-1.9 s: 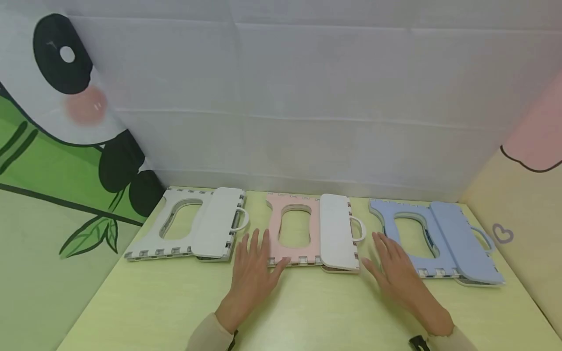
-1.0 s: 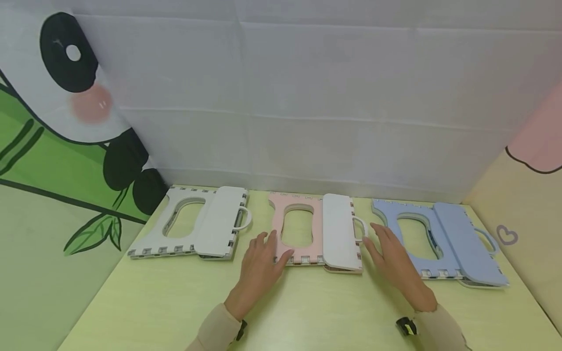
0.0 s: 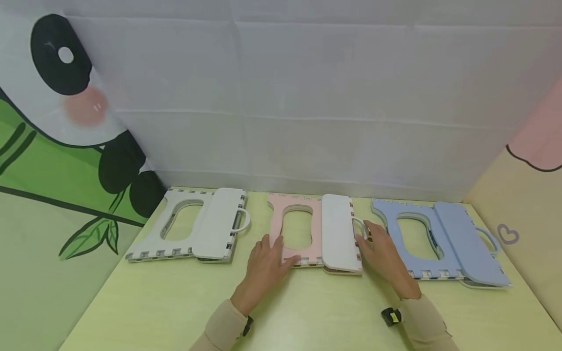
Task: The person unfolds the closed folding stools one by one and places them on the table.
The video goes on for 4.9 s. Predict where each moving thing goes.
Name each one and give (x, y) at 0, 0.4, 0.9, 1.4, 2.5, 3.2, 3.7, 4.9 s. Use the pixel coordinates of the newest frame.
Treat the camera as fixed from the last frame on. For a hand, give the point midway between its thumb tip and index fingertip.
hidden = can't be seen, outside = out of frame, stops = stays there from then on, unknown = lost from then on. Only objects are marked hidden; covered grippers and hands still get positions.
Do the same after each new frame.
pink and white folding stool: (318, 232) (318, 233) (318, 232) (317, 233) (323, 230) (327, 228) (330, 224) (338, 218)
left hand: (282, 248) (283, 255) (281, 258) (281, 259) (285, 258) (289, 257) (293, 256) (302, 255)
right hand: (353, 227) (352, 229) (353, 229) (354, 230) (361, 219) (367, 213) (369, 206) (374, 190)

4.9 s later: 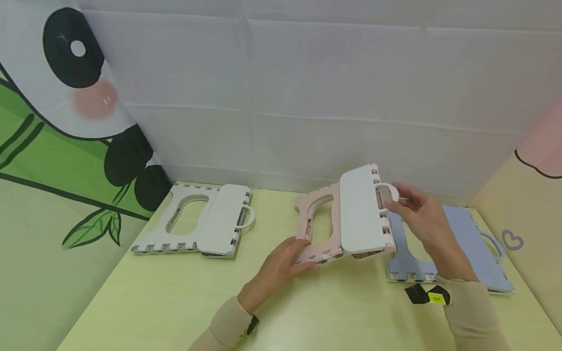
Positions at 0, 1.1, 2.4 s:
pink and white folding stool: (342, 217) (343, 212) (343, 204)
left hand: (305, 254) (314, 252) (318, 249)
right hand: (380, 191) (372, 177) (362, 168)

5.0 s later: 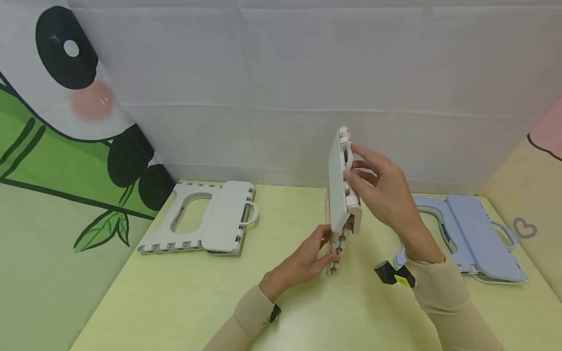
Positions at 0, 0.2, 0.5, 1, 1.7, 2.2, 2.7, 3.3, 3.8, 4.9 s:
right hand: (340, 160) (341, 161) (341, 164) (350, 174) (355, 197) (352, 208) (347, 220) (340, 231) (335, 237) (329, 239)

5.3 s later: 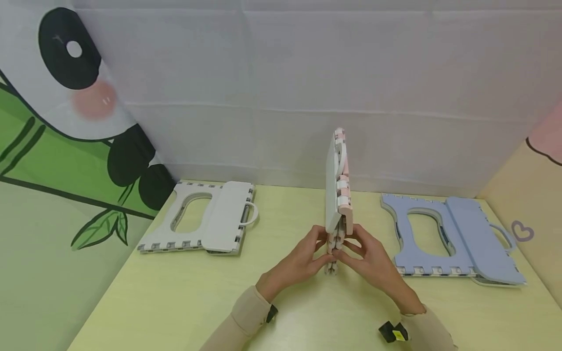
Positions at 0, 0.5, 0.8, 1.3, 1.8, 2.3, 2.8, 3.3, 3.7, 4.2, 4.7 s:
pink and white folding stool: (337, 198) (338, 199) (338, 199) (341, 200) (341, 200) (343, 201) (344, 202) stops
left hand: (326, 244) (326, 245) (325, 246) (323, 245) (321, 244) (320, 244) (319, 243) (317, 242) stops
right hand: (328, 238) (329, 240) (332, 241) (336, 241) (338, 241) (342, 241) (346, 240) (351, 240) (354, 239) (357, 239) (360, 238)

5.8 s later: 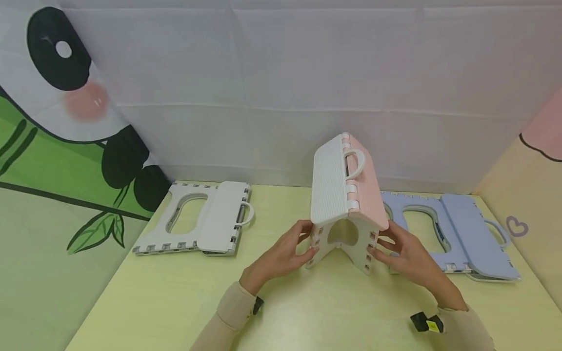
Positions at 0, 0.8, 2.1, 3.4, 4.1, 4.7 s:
left hand: (309, 237) (309, 237) (310, 237) (300, 227) (297, 210) (309, 206)
right hand: (362, 234) (364, 232) (365, 234) (373, 234) (381, 218) (379, 211)

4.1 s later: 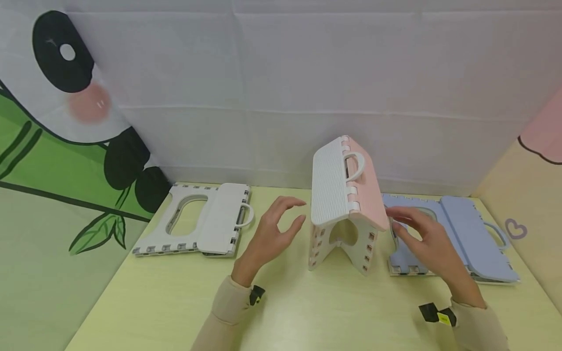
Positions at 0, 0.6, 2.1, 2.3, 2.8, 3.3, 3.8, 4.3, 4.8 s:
left hand: (297, 211) (309, 206) (328, 215) stops
right hand: (380, 219) (379, 212) (360, 218) stops

